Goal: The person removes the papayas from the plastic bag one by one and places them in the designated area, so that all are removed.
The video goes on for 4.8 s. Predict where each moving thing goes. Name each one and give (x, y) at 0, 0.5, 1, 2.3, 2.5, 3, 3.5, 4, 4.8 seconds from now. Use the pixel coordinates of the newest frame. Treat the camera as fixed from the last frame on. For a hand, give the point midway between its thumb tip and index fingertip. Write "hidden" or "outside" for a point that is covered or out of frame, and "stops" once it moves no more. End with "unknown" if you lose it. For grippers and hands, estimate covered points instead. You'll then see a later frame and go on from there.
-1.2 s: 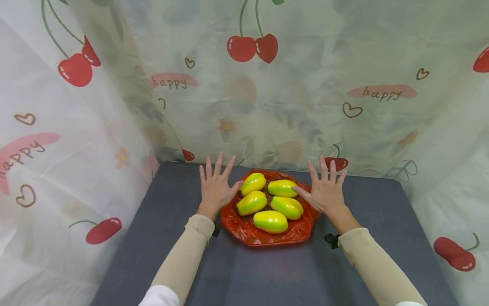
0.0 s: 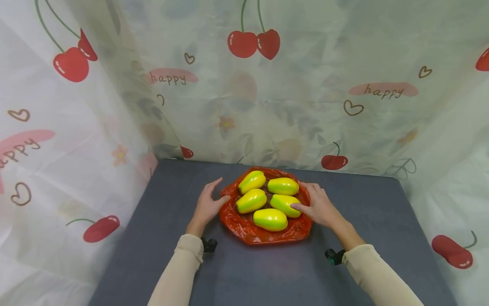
yellow-green papaya: (286, 206) (286, 206) (286, 206) (288, 203) (287, 203) (288, 199) (296, 194) (309, 189) (329, 188)
left hand: (227, 185) (226, 194) (225, 199) stops
right hand: (293, 192) (290, 197) (287, 198) (288, 202) (288, 201) (289, 197) (297, 192) (311, 187) (329, 188)

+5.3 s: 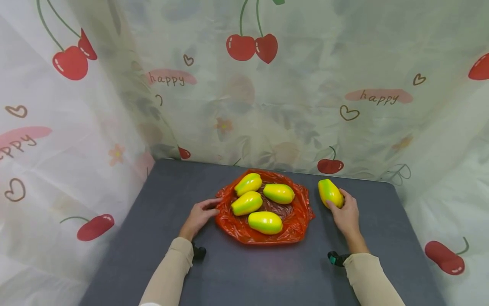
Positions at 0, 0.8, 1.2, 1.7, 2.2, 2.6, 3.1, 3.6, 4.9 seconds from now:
right hand: (331, 193) (332, 190) (331, 188) (332, 186) (330, 183) (324, 181) (312, 183) (298, 188) (275, 193)

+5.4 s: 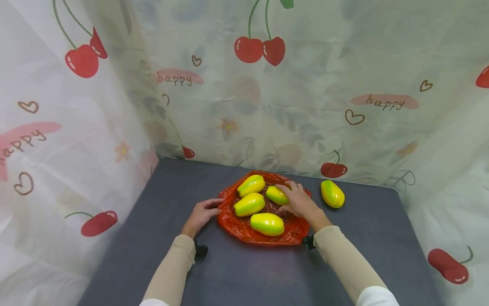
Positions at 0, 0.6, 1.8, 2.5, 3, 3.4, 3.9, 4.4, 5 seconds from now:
yellow-green papaya: (280, 196) (279, 195) (295, 185) (323, 182) (345, 182) (356, 189) (358, 197) (356, 200) (355, 200)
right hand: (276, 195) (279, 194) (294, 182) (321, 180) (345, 180) (357, 187) (358, 194) (357, 197) (358, 189)

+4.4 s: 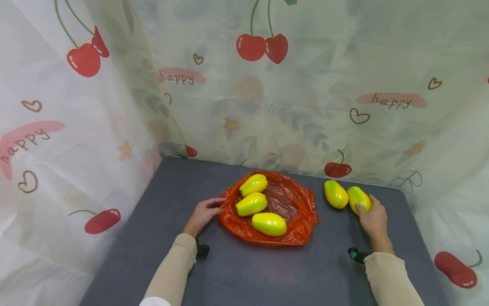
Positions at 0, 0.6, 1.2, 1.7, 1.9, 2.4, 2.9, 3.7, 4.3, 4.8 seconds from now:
right hand: (361, 197) (362, 189) (339, 181) (315, 187) (309, 189) (293, 197) (278, 203) (267, 217) stops

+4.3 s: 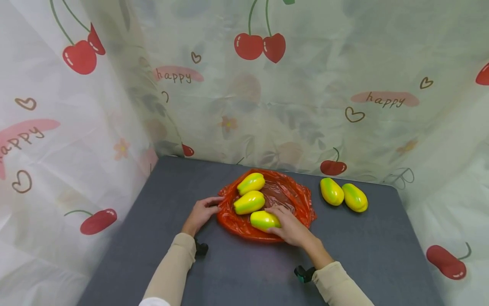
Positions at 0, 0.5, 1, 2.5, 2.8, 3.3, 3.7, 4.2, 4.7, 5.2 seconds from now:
yellow-green papaya: (267, 222) (265, 220) (273, 210) (315, 210) (324, 212) (333, 219) stops
right hand: (265, 217) (265, 215) (272, 207) (314, 205) (324, 207) (332, 213) (334, 215) (335, 216) (338, 214) (338, 210)

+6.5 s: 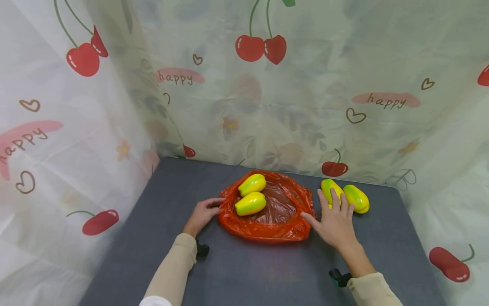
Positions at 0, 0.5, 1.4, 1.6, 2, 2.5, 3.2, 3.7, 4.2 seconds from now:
right hand: (309, 200) (292, 201) (266, 203) (261, 203) (255, 203) (247, 202) (246, 200) (249, 202) (250, 203)

